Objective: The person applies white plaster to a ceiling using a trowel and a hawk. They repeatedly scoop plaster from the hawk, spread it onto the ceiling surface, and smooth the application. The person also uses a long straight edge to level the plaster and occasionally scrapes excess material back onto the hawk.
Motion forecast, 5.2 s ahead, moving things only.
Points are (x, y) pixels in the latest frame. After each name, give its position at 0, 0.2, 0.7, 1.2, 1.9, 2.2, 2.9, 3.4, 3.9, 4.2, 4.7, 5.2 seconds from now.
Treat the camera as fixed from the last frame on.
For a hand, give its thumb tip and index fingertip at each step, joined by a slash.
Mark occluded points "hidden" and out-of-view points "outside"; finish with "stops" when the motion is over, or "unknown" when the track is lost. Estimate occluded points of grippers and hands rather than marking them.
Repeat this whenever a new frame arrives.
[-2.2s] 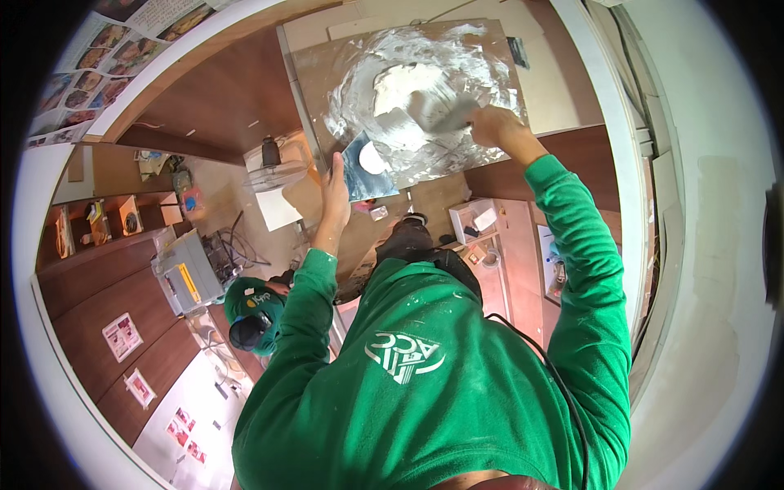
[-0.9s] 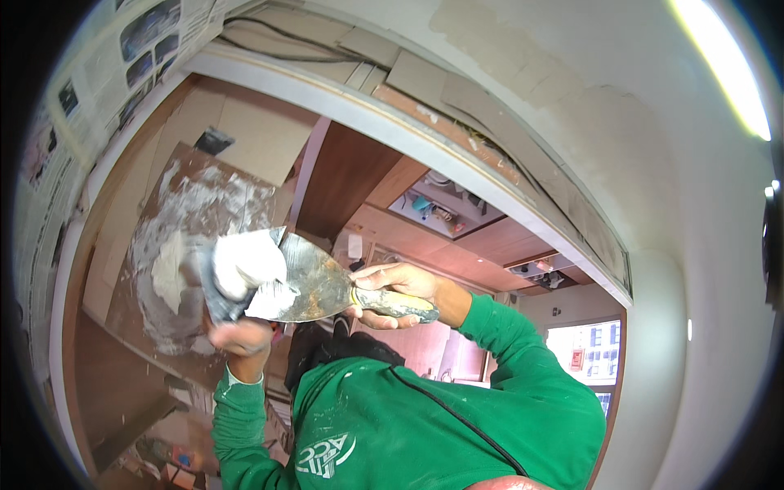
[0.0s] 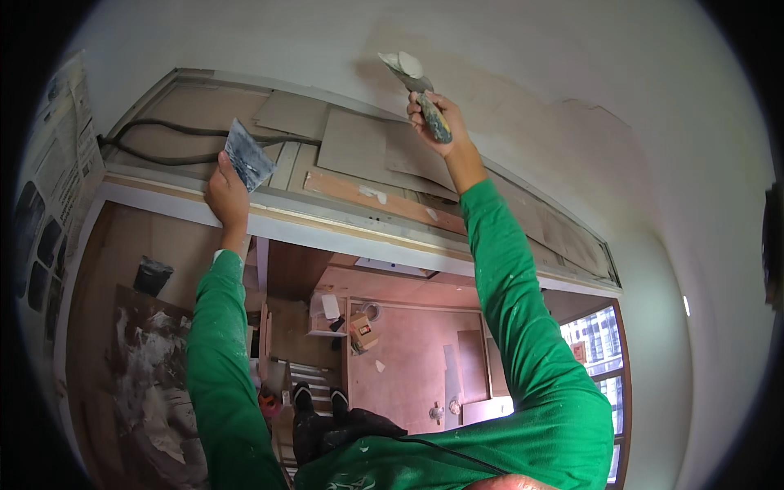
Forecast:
putty knife with yellow and black handle: (418, 88) (401, 74) (409, 28) (437, 43) (492, 33) (474, 78) (504, 113) (293, 310) (180, 424) (173, 403) (191, 398) (227, 467)
square metal scraper plate (hawk): (249, 157) (240, 156) (240, 158) (239, 158) (240, 160) (243, 159) (242, 162) (258, 363) (240, 487) (237, 479) (229, 475) (196, 456)
left hand: (222, 153)/(231, 162) (221, 160)/(228, 168) (224, 163)/(230, 171) (223, 163)/(228, 171) (224, 162)/(229, 171) (226, 160)/(230, 167) (213, 156)/(229, 164) (203, 358)/(230, 333) (212, 488)/(222, 476) (216, 483)/(228, 475) (207, 486)/(215, 472) (180, 462)/(187, 440)
right hand: (429, 93)/(417, 94) (411, 74)/(402, 75) (427, 22)/(407, 26) (449, 39)/(434, 40) (500, 33)/(484, 29) (484, 75)/(474, 74) (502, 143)/(494, 128) (353, 318)/(296, 306) (210, 424)/(180, 419) (199, 402)/(174, 400) (215, 384)/(195, 377) (262, 463)/(223, 453)

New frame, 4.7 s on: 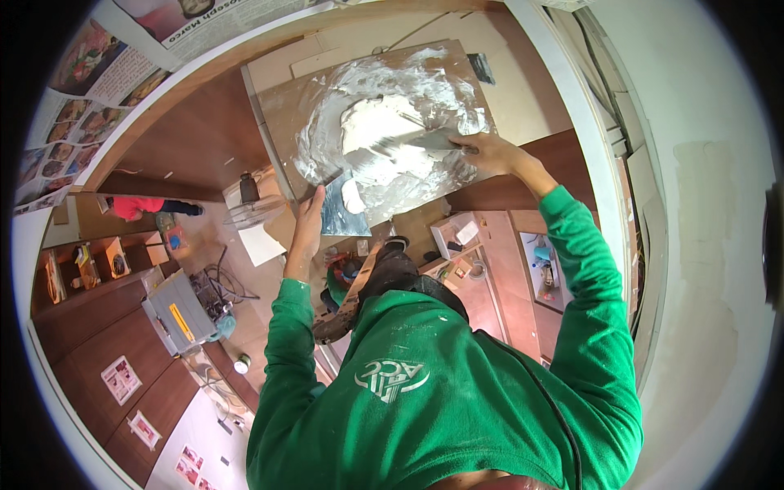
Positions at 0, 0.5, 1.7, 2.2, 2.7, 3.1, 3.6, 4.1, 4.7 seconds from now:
putty knife with yellow and black handle: (429, 141) (446, 191) (624, 331) (708, 280) (733, 252) (721, 231) (733, 270) (733, 284) (674, 343)
square metal scraper plate (hawk): (344, 206) (405, 160) (596, 251) (632, 204) (637, 211) (635, 211) (634, 209) (632, 210) (645, 239)
left hand: (319, 187)/(332, 192) (389, 144)/(415, 147) (601, 235)/(592, 231) (628, 196)/(619, 198) (633, 207)/(620, 211) (630, 205)/(620, 210) (629, 203)/(620, 207) (628, 203)/(619, 205) (639, 211)/(643, 223)
right hand: (467, 158)/(452, 138) (473, 222)/(469, 183) (634, 345)/(623, 334) (713, 285)/(709, 274) (740, 263)/(730, 247) (727, 236)/(718, 225) (737, 277)/(733, 259) (738, 289)/(734, 276) (659, 355)/(665, 347)

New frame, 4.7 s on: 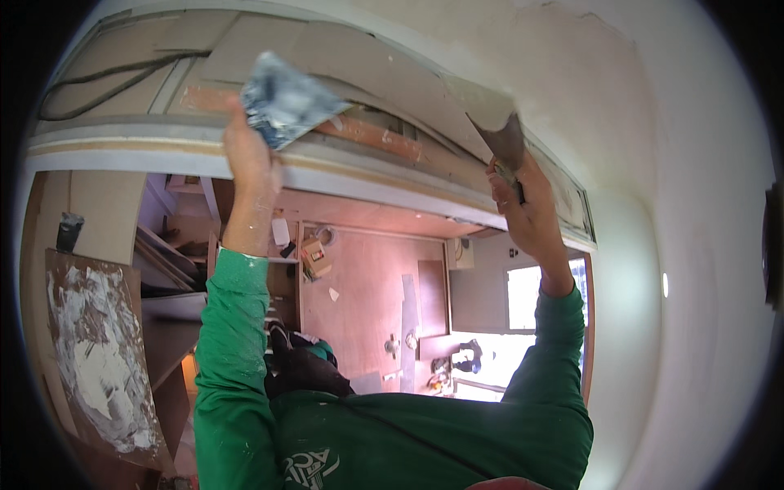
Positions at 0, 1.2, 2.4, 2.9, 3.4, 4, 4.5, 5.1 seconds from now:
putty knife with yellow and black handle: (500, 135) (517, 99) (552, 46) (369, 193) (374, 207) (292, 38) outside outside
square metal scraper plate (hawk): (287, 102) (324, 109) (314, 106) (298, 150) (119, 173) (152, 123) (130, 90) (133, 88)
left hand: (227, 104)/(261, 96) (305, 113)/(306, 122) (301, 120)/(295, 129) (250, 127)/(298, 120) (63, 200)/(104, 162) (122, 132)/(146, 140) (116, 104)/(124, 109) (121, 101)/(127, 111)
right hand: (495, 179)/(491, 157) (535, 118)/(517, 125) (563, 48)/(545, 36) (419, 235)/(385, 196) (415, 249)/(386, 252) (309, 56)/(285, 65) outside outside

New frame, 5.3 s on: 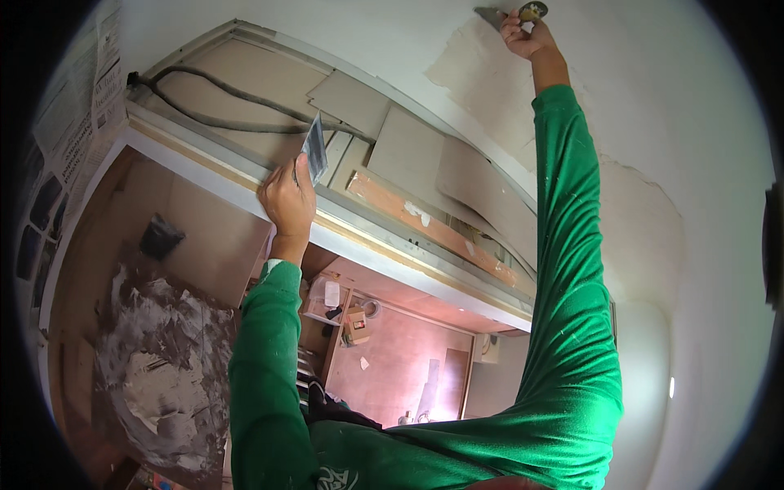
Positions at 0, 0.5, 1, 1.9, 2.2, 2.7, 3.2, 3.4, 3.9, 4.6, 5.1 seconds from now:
putty knife with yellow and black handle: (506, 17) (420, 292) (455, 381) (570, 271) (563, 222) (520, 144) (587, 167) (565, 247) (458, 314) (190, 399) (190, 399)
square metal scraper plate (hawk): (315, 149) (329, 205) (268, 292) (443, 238) (427, 212) (435, 225) (435, 218) (434, 217) (363, 351) (173, 460) (173, 460)
left hand: (305, 157)/(300, 166) (283, 187)/(320, 184) (197, 321)/(235, 287) (432, 238)/(423, 246) (420, 221)/(416, 221) (435, 236)/(420, 248) (432, 228)/(425, 230) (420, 212)/(423, 216) (309, 352)/(339, 335) (166, 484)/(155, 487) (215, 392)/(202, 372)
right hand: (523, 15)/(498, 13) (463, 315)/(443, 283) (475, 388)/(449, 367) (577, 271)/(560, 261) (567, 218)/(555, 213) (530, 138)/(514, 139) (597, 163)/(583, 155) (544, 278)/(544, 264) (481, 315)/(482, 295) (258, 358)/(253, 343) (512, 255)/(518, 257)

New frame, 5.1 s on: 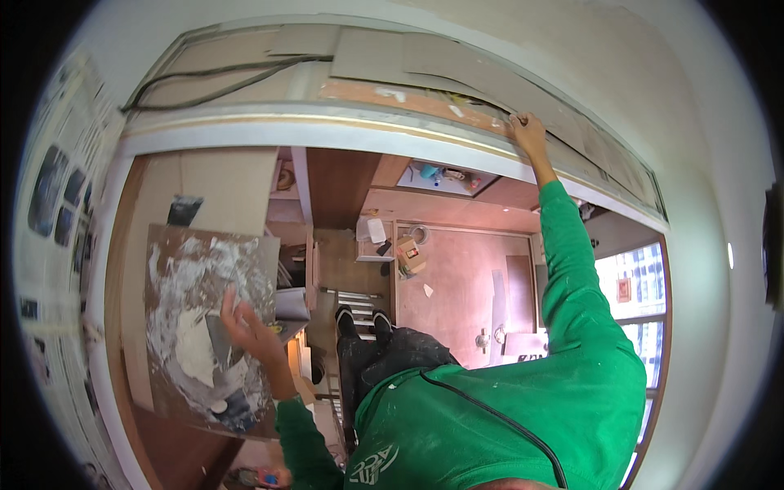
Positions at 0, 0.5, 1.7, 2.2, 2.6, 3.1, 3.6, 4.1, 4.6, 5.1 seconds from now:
long wooden straight edge: (419, 102) (431, 108) (451, 100) (367, 60) (369, 41) (459, 82) (467, 37) (462, 37) (453, 31) (447, 29)
left hand: (242, 305)/(230, 292) (344, 85)/(322, 84) (321, 70)/(318, 67) (287, 57)/(287, 62) (318, 56)/(315, 52) (332, 56)/(324, 43) (362, 5)/(357, 5) outside/(368, 1) (374, 1)/(368, 5) (365, 1)/(360, 6)
right hand: (512, 115)/(520, 117) (510, 125)/(515, 134) (529, 129)/(535, 130) unknown

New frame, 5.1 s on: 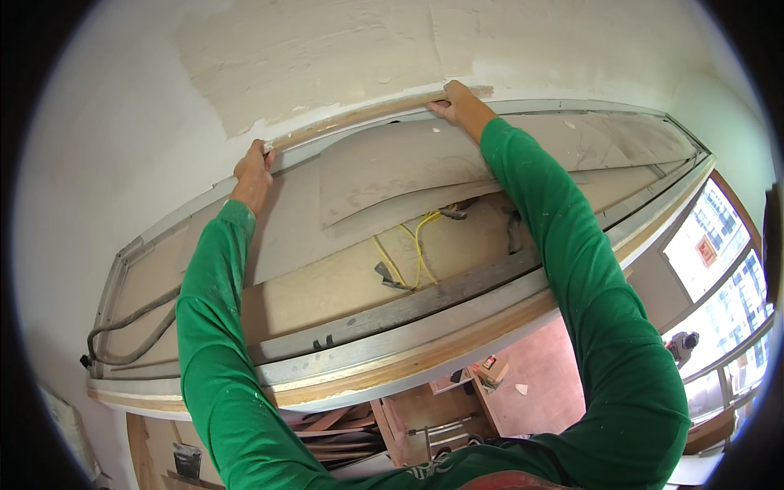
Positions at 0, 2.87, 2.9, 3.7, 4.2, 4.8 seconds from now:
long wooden straight edge: (374, 113) (363, 270) (383, 258) (483, 226) (438, 188) (391, 118)
left hand: (261, 137)/(261, 147) (323, 247)/(335, 246) (329, 247)/(340, 248) (335, 308)/(322, 255) (300, 240)/(277, 208) (421, 206)/(411, 199)

